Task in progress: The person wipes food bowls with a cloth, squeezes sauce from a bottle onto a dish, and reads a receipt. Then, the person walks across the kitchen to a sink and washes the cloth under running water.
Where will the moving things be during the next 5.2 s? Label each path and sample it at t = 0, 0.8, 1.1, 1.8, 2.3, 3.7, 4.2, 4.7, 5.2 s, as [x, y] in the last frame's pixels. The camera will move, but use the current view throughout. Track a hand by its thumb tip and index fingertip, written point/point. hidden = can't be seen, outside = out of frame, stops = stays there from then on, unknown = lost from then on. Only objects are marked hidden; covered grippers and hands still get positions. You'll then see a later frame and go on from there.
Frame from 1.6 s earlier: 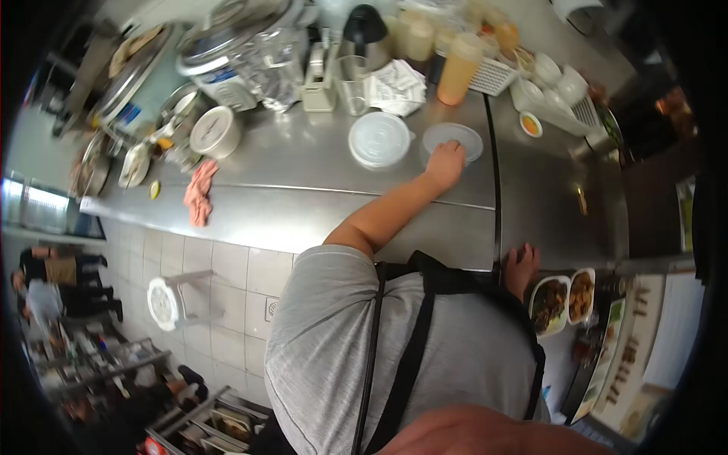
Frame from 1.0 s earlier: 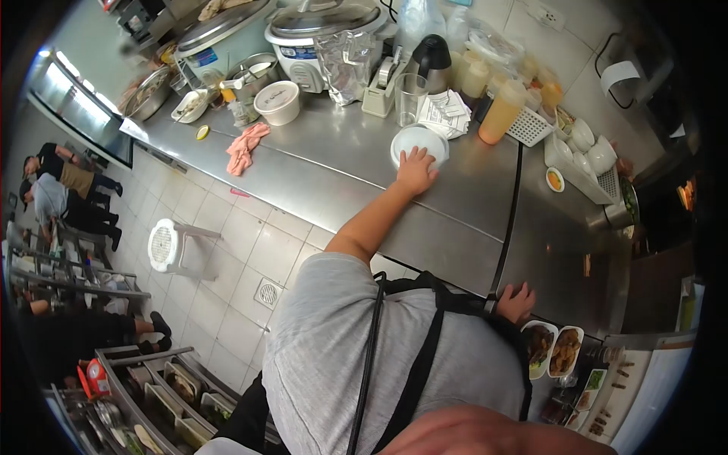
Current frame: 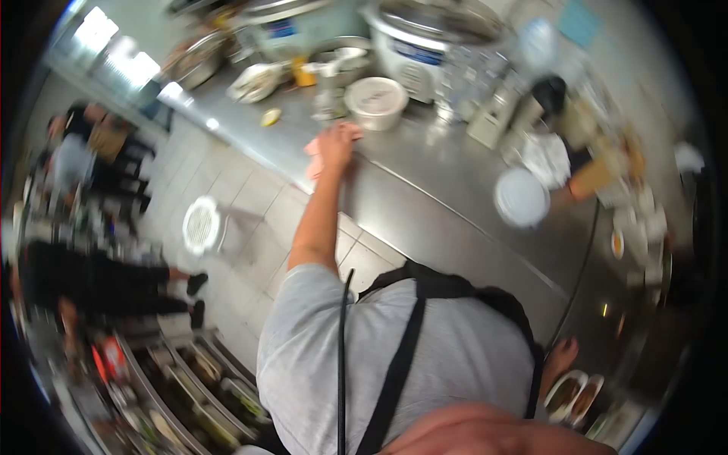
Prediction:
pink cloth: [328, 148] [444, 136] [447, 156] [464, 166] stops
white printed order slip: hidden hidden hidden hidden hidden hidden [668, 295] [590, 311] [586, 310]
left hand: [348, 130]/[344, 123] [466, 141]/[467, 125] [469, 173]/[473, 160] [538, 169]/[526, 140] [662, 263]/[680, 235] unknown
right hand: [566, 341]/[574, 339] [566, 343]/[574, 342] [566, 344]/[574, 344] [567, 348]/[576, 348] [565, 347]/[575, 347] [568, 350]/[578, 349] [565, 350]/[576, 348] [577, 331]/[583, 326] [578, 332]/[579, 325]

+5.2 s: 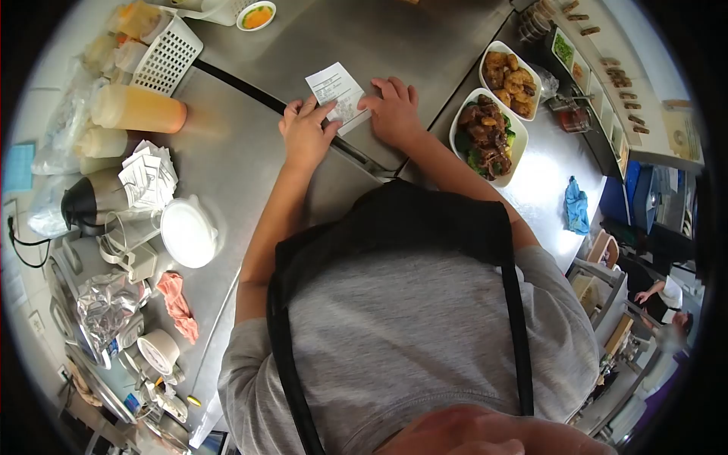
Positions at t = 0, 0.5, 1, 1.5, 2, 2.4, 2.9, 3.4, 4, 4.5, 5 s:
right hand: [377, 110]/[366, 108] [373, 105]/[365, 105] [361, 106]/[351, 107] [377, 103]/[367, 101] [380, 103]/[367, 100] [378, 104]/[366, 102] [389, 95]/[384, 94] [357, 102]/[366, 110] [386, 13]/outside [390, 11]/outside unknown

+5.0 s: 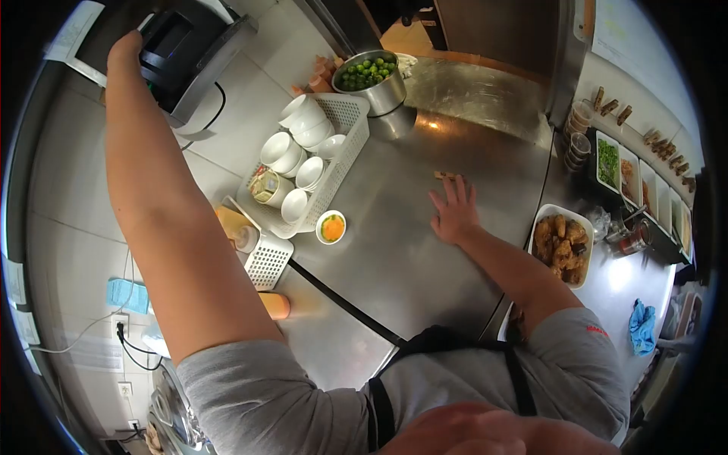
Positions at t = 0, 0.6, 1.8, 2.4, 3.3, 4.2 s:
white paper receipt: hidden [124, 23] [237, 375] outside outside hidden
white paper receipt: hidden [124, 23] [237, 375] outside outside outside
left hand: [136, 33]/[141, 43] [132, 31]/[128, 36] [227, 382]/[231, 376] outside/[216, 447] outside outside

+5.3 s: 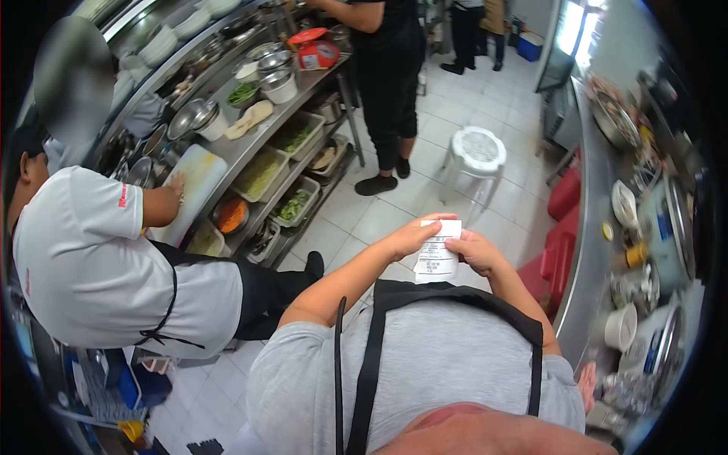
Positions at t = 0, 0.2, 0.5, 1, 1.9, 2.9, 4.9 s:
white paper receipt: [438, 250] [404, 216] [373, 151] [302, 104] hidden hidden hidden
left hand: [441, 224]/[454, 220] [389, 191]/[399, 185] [367, 147]/[370, 145] [305, 110]/[307, 111] [202, 141]/[193, 146] [222, 189]/[215, 196] [336, 332]/[316, 336]
right hand: [446, 243]/[436, 239] [407, 217]/[400, 214] [384, 154]/[378, 152] [318, 97]/[305, 91] [188, 1]/outside [172, 2]/outside [423, 184]/[423, 187]

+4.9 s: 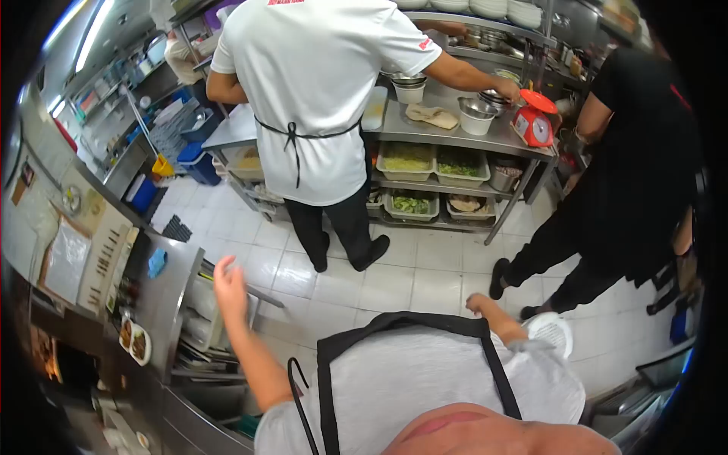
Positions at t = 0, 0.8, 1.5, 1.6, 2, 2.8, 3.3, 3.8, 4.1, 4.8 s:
left hand: [238, 269]/[233, 258] [166, 356]/[164, 354] [208, 292]/[206, 286] [225, 273]/[222, 266] [298, 190]/[272, 179] [315, 115]/[288, 110] [312, 71]/[292, 65] [319, 76]/[300, 71] [340, 94]/[319, 84] [404, 150]/[391, 128]
right hand: [469, 307]/[469, 309] [347, 296]/[343, 294] [389, 297]/[387, 298] [404, 293]/[401, 291] [491, 288]/[489, 290] [489, 285]/[488, 288] [487, 231]/[486, 233] [496, 240]/[494, 238] [505, 257]/[505, 258] [503, 310]/[505, 310]

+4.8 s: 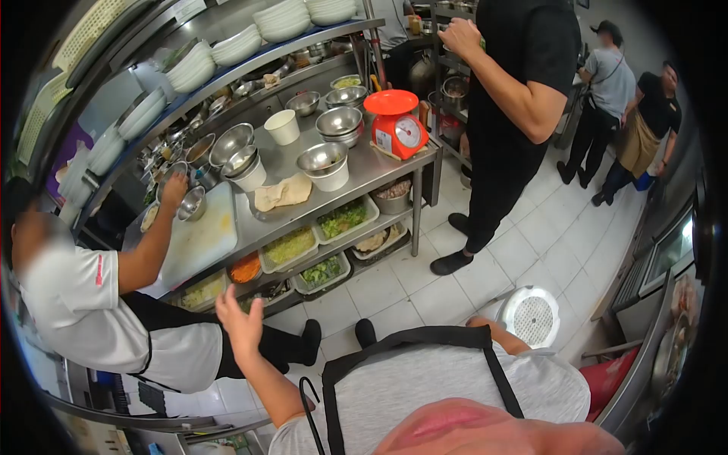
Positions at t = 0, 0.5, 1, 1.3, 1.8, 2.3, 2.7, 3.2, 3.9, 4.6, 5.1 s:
left hand: [258, 304]/[230, 288] [269, 334]/[249, 314] [244, 396]/[225, 379] [244, 419]/[228, 401] [246, 436]/[229, 420] [320, 429]/[301, 408] [316, 445]/[301, 425] outside outside outside outside
right hand: [467, 336]/[469, 332] [457, 327]/[454, 324] [401, 346]/[399, 345] [396, 376]/[397, 374] [404, 376]/[403, 371] [441, 365]/[442, 361] [430, 365]/[439, 363] [384, 411]/[385, 407] [257, 449]/[260, 442] outside outside/[164, 454]

